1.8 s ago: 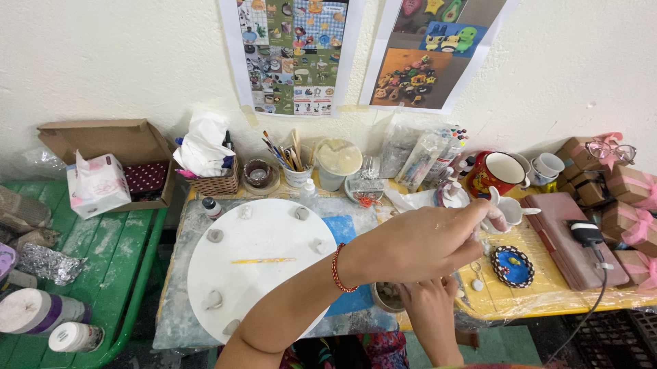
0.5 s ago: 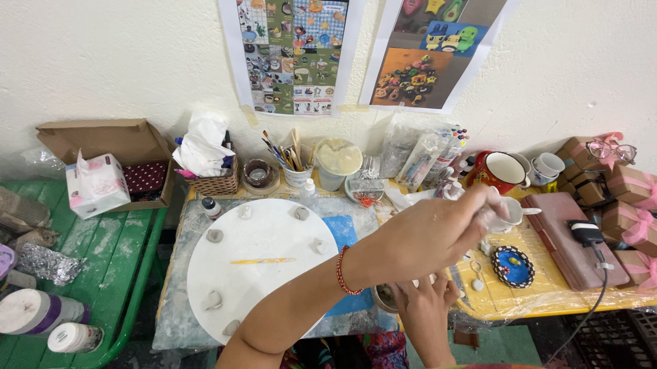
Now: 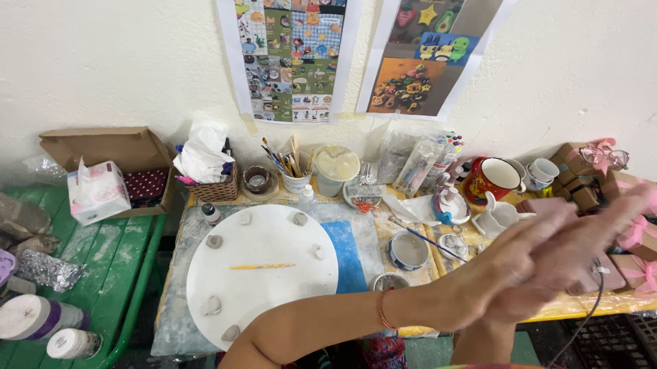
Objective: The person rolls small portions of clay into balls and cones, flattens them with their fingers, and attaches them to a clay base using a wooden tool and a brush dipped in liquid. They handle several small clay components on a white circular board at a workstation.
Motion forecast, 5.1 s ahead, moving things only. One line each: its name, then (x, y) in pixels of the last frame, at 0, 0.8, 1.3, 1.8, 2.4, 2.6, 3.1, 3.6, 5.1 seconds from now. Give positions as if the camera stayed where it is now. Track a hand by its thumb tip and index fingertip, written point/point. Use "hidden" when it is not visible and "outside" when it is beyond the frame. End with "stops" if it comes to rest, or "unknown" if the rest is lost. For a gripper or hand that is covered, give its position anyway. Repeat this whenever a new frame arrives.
small gray clay ball: hidden hidden hidden hidden (475, 285) (475, 284) (475, 280) (477, 281) (459, 236)
left hand: (518, 258)/(554, 209) (481, 287)/(528, 200) (440, 271)/(474, 165) (435, 242)/(468, 161) (449, 268)/(485, 173) (441, 274)/(486, 176) (474, 245)/(476, 175) (538, 304)/(568, 212) (466, 189)/(506, 183)
right hand: (504, 242)/(570, 209) (584, 278)/(629, 219) (561, 234)/(585, 229) (556, 267)/(596, 258) (503, 234)/(510, 211) (551, 327)/(559, 243) (579, 313)/(620, 246) (565, 306)/(609, 238) (441, 256)/(469, 232)

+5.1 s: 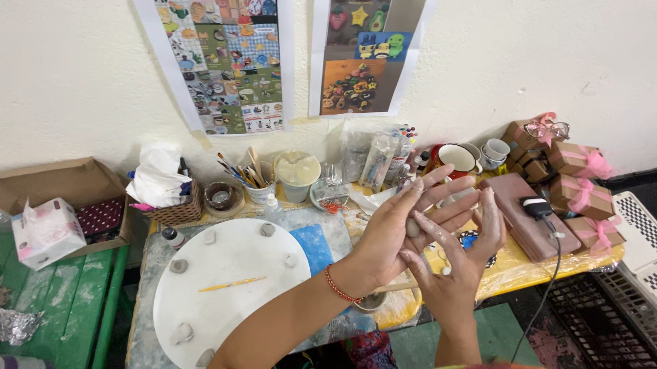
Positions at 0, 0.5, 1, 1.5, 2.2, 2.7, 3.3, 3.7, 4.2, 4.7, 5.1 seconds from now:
small gray clay ball: (414, 227) (457, 253) (458, 261) (454, 262) (453, 263) (453, 266) (450, 287) (446, 295) (445, 274) (450, 270) (451, 266)
left hand: (413, 180)/(450, 170) (451, 259)/(458, 243) (453, 276)/(458, 255) (451, 278)/(451, 262) (457, 283)/(456, 264) (458, 287)/(454, 266) (432, 293)/(446, 286) (431, 298)/(446, 288) (448, 293)/(454, 270) (450, 287)/(462, 263) (451, 287)/(458, 267)
right hand: (401, 248)/(421, 221) (442, 252)/(461, 247) (436, 265)/(464, 253) (440, 265)/(464, 254) (438, 271)/(463, 264) (440, 272)/(462, 264) (439, 296)/(456, 275) (427, 289)/(451, 277) (436, 281)/(459, 267) (438, 278)/(462, 265) (434, 279)/(464, 264)

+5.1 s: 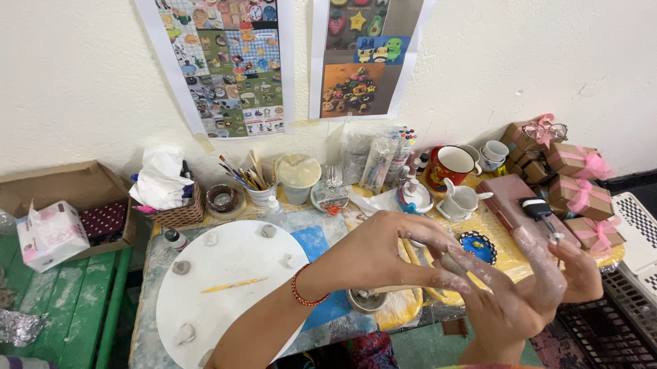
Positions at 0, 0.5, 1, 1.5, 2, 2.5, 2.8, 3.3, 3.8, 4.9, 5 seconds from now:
small gray clay ball: (453, 263) (453, 271) (447, 277) (449, 283) (454, 283) (416, 257) (401, 239) hidden hidden (394, 239) (391, 233)
left hand: (452, 284)/(459, 265) (448, 288)/(455, 269) (443, 296)/(452, 287) (438, 294)/(455, 285) (452, 305)/(458, 290) (405, 193)/(473, 193) (393, 190)/(438, 175) (399, 321)/(449, 204) (401, 292)/(451, 192) (362, 188)/(399, 156) (356, 184)/(399, 153)
right hand: (436, 277)/(465, 262) (436, 279)/(462, 270) (448, 304)/(471, 269) (456, 305)/(466, 291) (441, 284)/(456, 259) (404, 266)/(417, 234) (439, 278)/(450, 188) (411, 283)/(435, 173) (514, 279)/(534, 216) (465, 223)/(447, 153) (477, 207)/(455, 138)

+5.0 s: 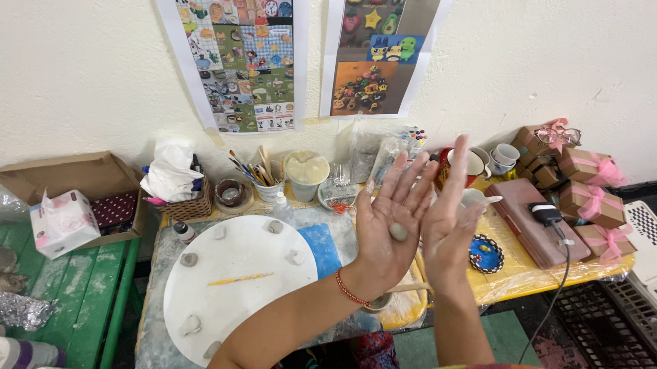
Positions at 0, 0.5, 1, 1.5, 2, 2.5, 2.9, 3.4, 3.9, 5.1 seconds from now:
small gray clay ball: (398, 232) (398, 232) (398, 232) (398, 233) (389, 227) (380, 226) (420, 226) (418, 235) (421, 280) (422, 253)
left hand: (365, 181)/(408, 151) (359, 183)/(402, 152) (350, 180)/(406, 157) (346, 181)/(404, 158) (333, 172)/(392, 138) (308, 180)/(373, 110) (420, 240)/(426, 226) (419, 252)/(428, 237) (406, 290)/(426, 274) (423, 274)/(435, 247)
right hand: (489, 207)/(467, 138) (375, 180)/(376, 125) (360, 181)/(374, 123) (394, 164)/(377, 116) (438, 162)/(400, 148) (368, 240)/(388, 216) (411, 231)/(436, 225) (407, 247)/(432, 232) (407, 301)/(424, 262) (410, 265)/(433, 244)

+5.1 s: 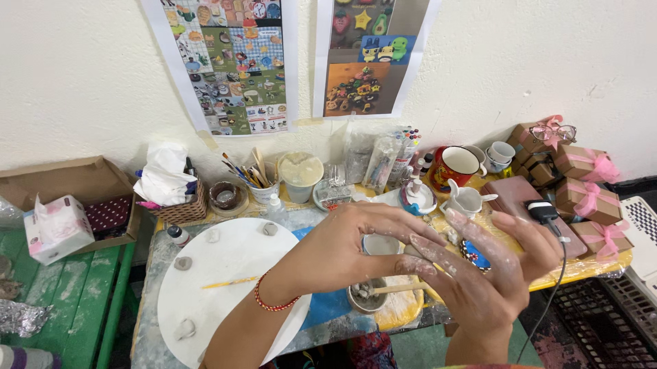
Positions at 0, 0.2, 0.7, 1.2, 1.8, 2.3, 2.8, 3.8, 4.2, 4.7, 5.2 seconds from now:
small gray clay ball: (416, 255) (421, 262) (429, 264) (417, 254) (420, 255) (422, 259) (434, 271) (431, 252) (429, 247) (430, 245) (428, 263)
left hand: (417, 276)/(429, 248) (417, 285)/(426, 254) (420, 288)/(426, 258) (414, 269)/(422, 252) (416, 271)/(420, 251) (414, 273)/(422, 255) (413, 286)/(424, 261) (419, 266)/(432, 245) (415, 258)/(427, 240) (417, 259)/(426, 241) (424, 282)/(433, 261)
right hand: (404, 268)/(427, 245) (409, 266)/(431, 243) (410, 261)/(438, 245) (401, 258)/(428, 245) (403, 258)/(429, 242) (409, 283)/(443, 250) (431, 287)/(441, 257) (458, 263)/(447, 265) (459, 258)/(447, 261) (461, 257)/(453, 255) (419, 270)/(444, 261)

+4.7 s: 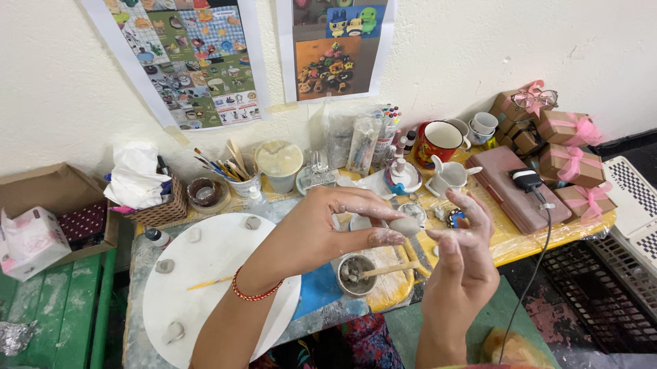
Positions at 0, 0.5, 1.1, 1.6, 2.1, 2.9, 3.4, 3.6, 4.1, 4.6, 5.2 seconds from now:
small gray clay ball: (404, 225) (403, 244) (410, 257) (415, 260) (406, 252) (391, 219) (395, 219) (392, 212) (390, 211) (384, 211) (399, 226)
left hand: (391, 242)/(400, 222) (399, 264)/(408, 242) (394, 269)/(420, 251) (385, 248)/(408, 240) (399, 274)/(411, 249) (388, 232)/(393, 213) (391, 232)/(386, 213) (396, 223)/(386, 211) (396, 219)/(384, 210) (384, 223)/(382, 205) (403, 244)/(402, 226)
right hand: (436, 235)/(429, 234) (395, 252)/(419, 241) (395, 268)/(417, 246) (399, 272)/(420, 246) (431, 285)/(431, 250) (367, 252)/(364, 235) (364, 279)/(364, 267) (364, 279)/(369, 267) (356, 284)/(357, 274) (364, 274)/(363, 260) (362, 282)/(362, 273)

